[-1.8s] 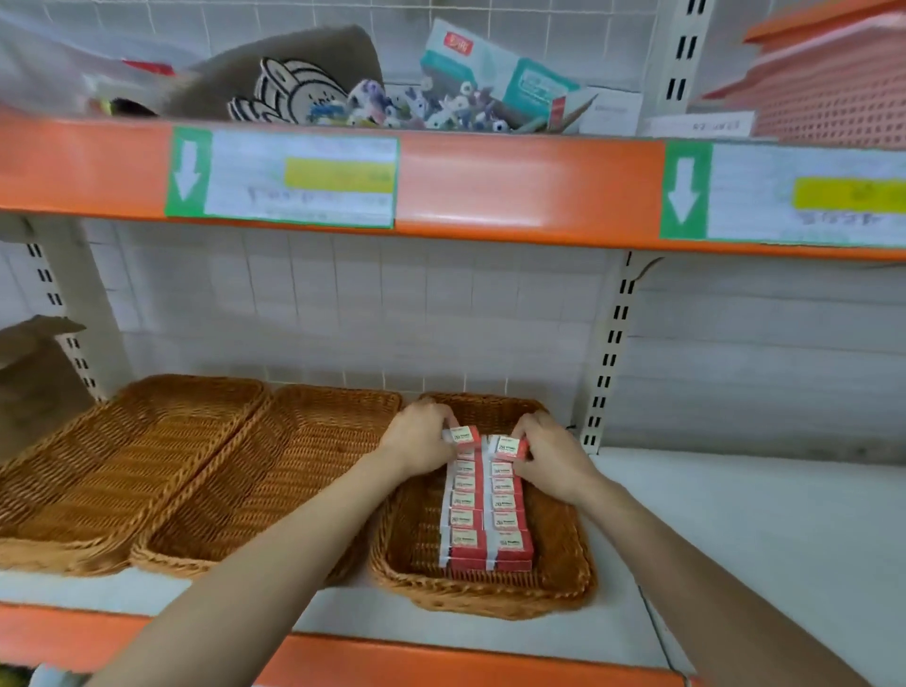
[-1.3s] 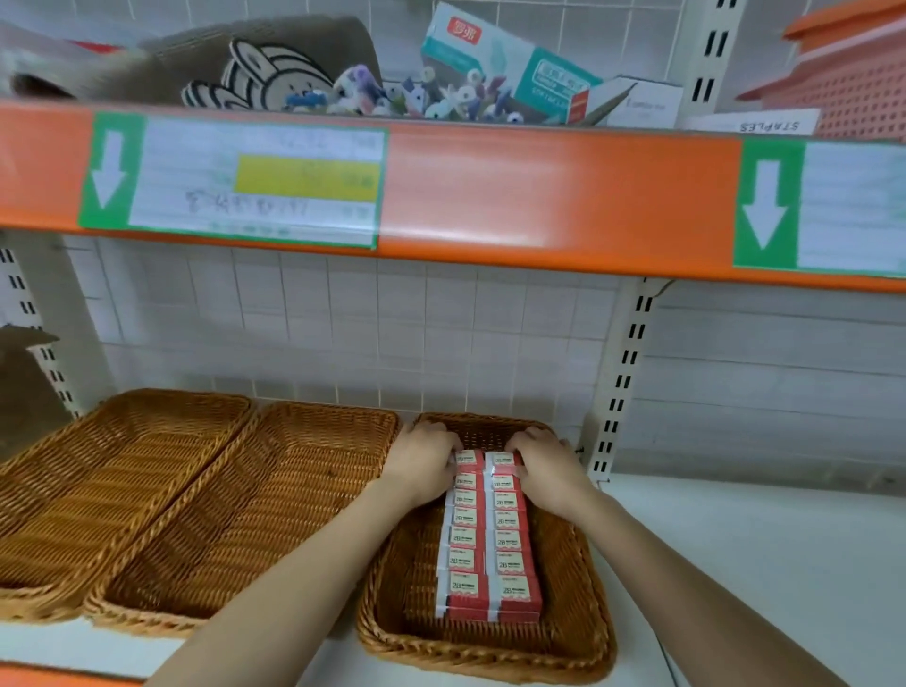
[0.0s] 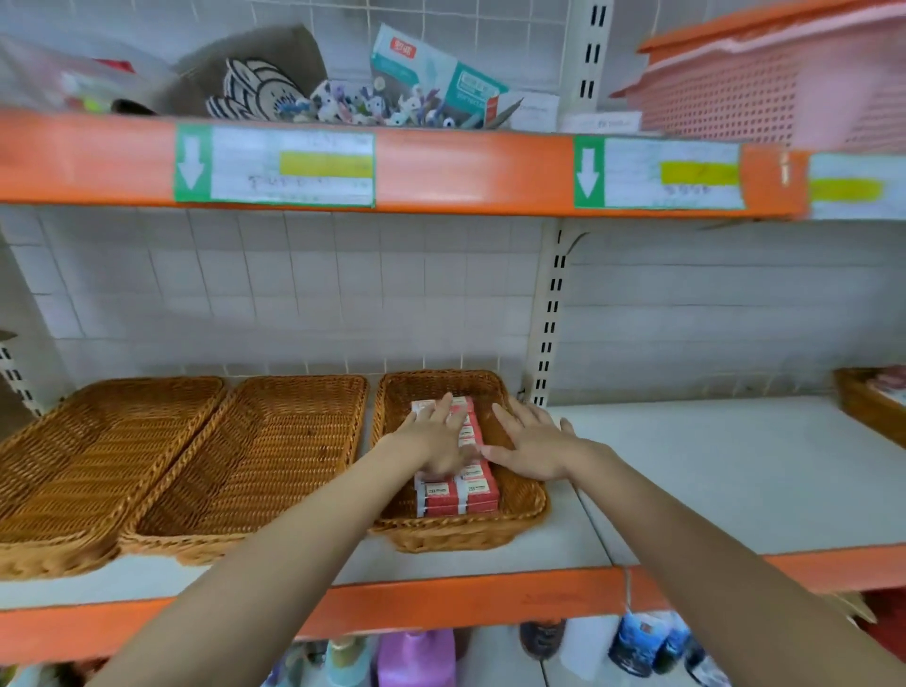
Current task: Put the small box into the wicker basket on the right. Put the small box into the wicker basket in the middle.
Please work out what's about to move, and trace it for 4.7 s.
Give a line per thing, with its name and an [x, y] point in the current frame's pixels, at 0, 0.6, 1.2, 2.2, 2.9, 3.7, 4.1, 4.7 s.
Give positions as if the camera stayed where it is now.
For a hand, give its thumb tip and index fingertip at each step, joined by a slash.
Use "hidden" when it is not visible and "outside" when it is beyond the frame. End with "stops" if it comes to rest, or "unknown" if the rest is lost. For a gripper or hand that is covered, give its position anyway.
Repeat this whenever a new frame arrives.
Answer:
small red and white box: hidden hidden hidden hidden hidden outside [867, 436] [602, 495]
small red and white box: hidden hidden hidden hidden hidden outside [905, 451] [656, 512]
left hand: [478, 446]/[465, 398] [698, 497]/[655, 434] outside/[853, 440] outside outside outside [874, 427]/[853, 436] [615, 495]/[597, 500]
right hand: [480, 446]/[495, 400] [719, 515]/[709, 448] outside/[896, 473] outside outside outside outside/[877, 430] [665, 504]/[637, 488]

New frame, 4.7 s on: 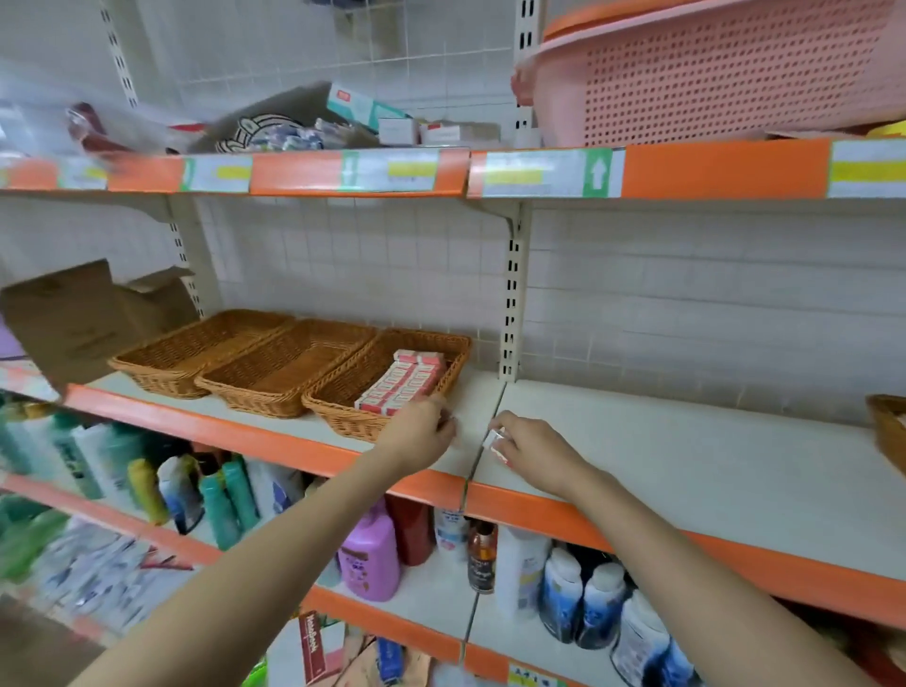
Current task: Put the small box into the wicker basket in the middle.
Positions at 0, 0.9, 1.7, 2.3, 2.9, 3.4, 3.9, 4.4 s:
small red and white box: [447, 416] [389, 369] [404, 371] [398, 373] [406, 373] [404, 363] [405, 361] hidden
small red and white box: [495, 443] [419, 369] [429, 372] [431, 371] [433, 369] [429, 364] [429, 364] hidden
left hand: [454, 417]/[447, 422] [387, 360]/[387, 357] [395, 357]/[400, 352] [393, 367]/[408, 358] [397, 369]/[401, 358] [397, 355]/[397, 348] [398, 353]/[399, 343] [424, 362]/[425, 348]
right hand: [496, 436]/[493, 425] [417, 362]/[414, 357] [416, 369]/[418, 357] [418, 367]/[423, 352] [422, 364]/[427, 352] [422, 358]/[423, 351] [420, 358]/[421, 351] [431, 366]/[441, 347]

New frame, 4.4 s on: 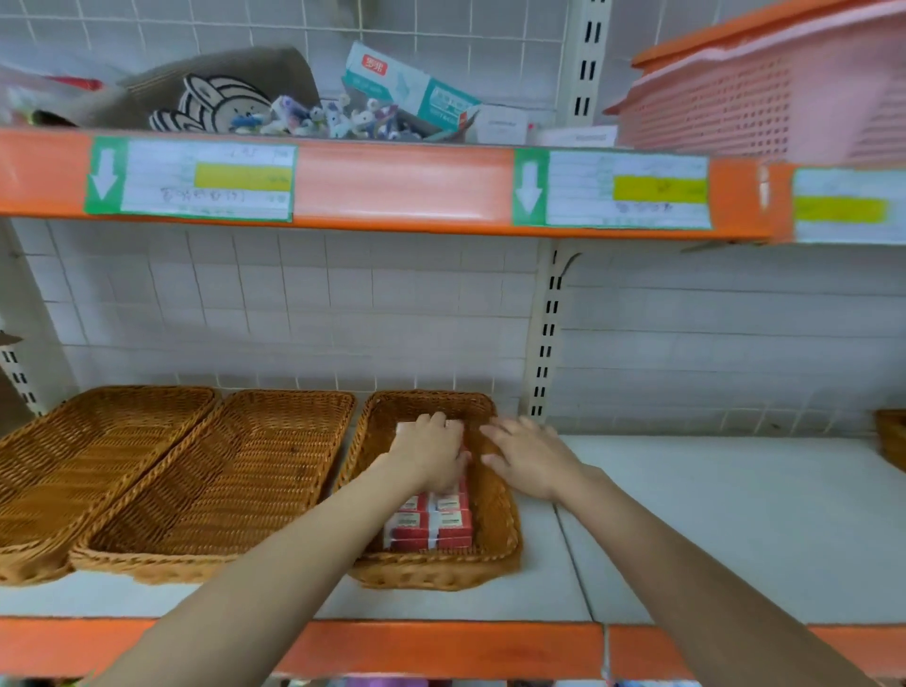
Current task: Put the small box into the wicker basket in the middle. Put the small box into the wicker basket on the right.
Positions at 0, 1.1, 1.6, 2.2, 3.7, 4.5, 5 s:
small red and white box: hidden hidden hidden hidden [877, 472] [531, 437] [439, 456]
small red and white box: hidden hidden hidden hidden outside [570, 440] [479, 440]
left hand: [469, 444]/[456, 422] [824, 503]/[787, 448] outside outside [871, 452]/[854, 450] [524, 424]/[517, 434] [432, 437]/[423, 444]
right hand: [482, 450]/[479, 418] [843, 521]/[833, 465] outside outside outside/[893, 453] [559, 440]/[560, 435] [473, 439]/[470, 432]

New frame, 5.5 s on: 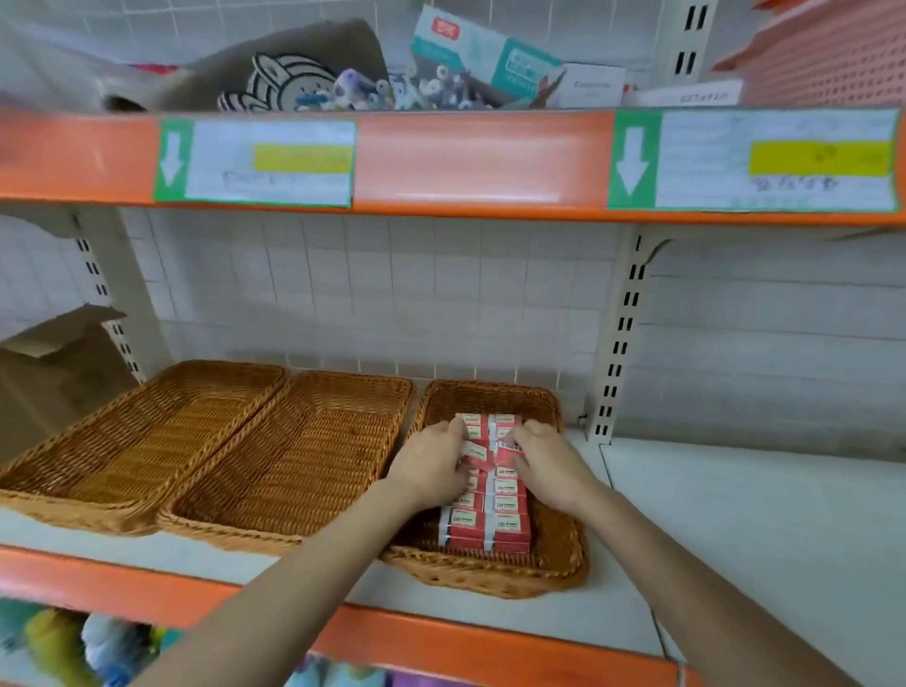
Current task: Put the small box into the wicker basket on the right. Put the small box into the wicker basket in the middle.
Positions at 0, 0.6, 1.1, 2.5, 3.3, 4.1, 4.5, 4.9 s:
left hand: [471, 459]/[468, 432] [473, 460]/[468, 436] [469, 464]/[472, 433] [465, 442]/[469, 421] [484, 468]/[473, 456] [793, 664]/[712, 543] outside outside
right hand: [506, 445]/[501, 433] [504, 455]/[503, 429] [505, 446]/[504, 446] [502, 447]/[502, 419] [498, 481]/[505, 446] outside/[785, 590] outside outside

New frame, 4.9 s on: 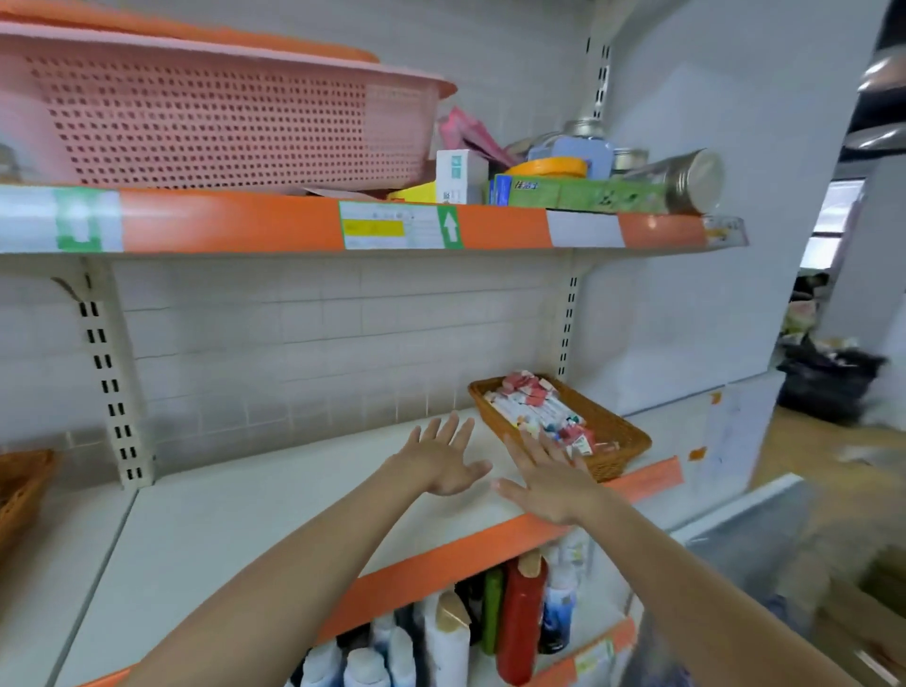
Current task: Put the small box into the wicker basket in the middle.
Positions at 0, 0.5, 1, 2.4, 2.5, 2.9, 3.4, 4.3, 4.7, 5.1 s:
left hand: [489, 459]/[470, 414] [563, 442]/[537, 415] [541, 431]/[539, 424] outside outside outside outside outside outside outside
right hand: [492, 478]/[504, 430] [579, 446]/[577, 420] [580, 440]/[592, 432] outside outside outside outside outside outside outside

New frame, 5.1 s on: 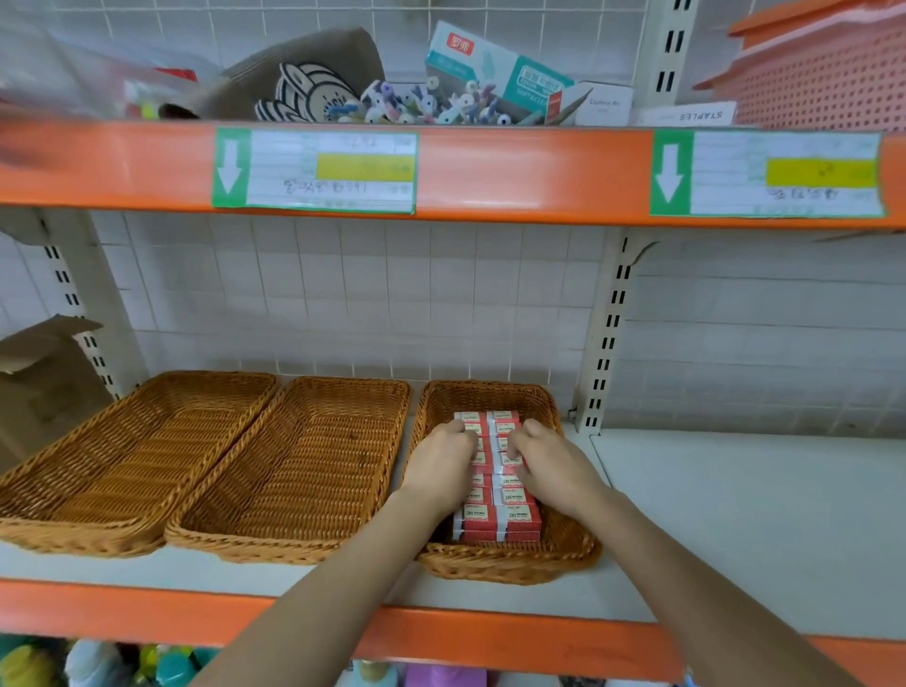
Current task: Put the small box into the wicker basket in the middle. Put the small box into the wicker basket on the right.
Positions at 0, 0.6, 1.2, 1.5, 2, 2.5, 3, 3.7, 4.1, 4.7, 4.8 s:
small red and white box: hidden hidden hidden hidden hidden hidden hidden outside outside [819, 550] [754, 552]
small red and white box: hidden hidden hidden hidden hidden hidden hidden outside outside [879, 556] [815, 559]
left hand: [471, 447]/[472, 441] [489, 489]/[477, 494] [709, 637]/[650, 529] [877, 653]/[806, 537] outside outside outside outside outside [834, 558]/[804, 524] [767, 562]/[741, 526]
right hand: [512, 453]/[507, 443] [511, 509]/[511, 484] [732, 666]/[697, 552] outside/[865, 576] outside outside outside outside outside [888, 556]/[862, 529] [824, 558]/[801, 531]

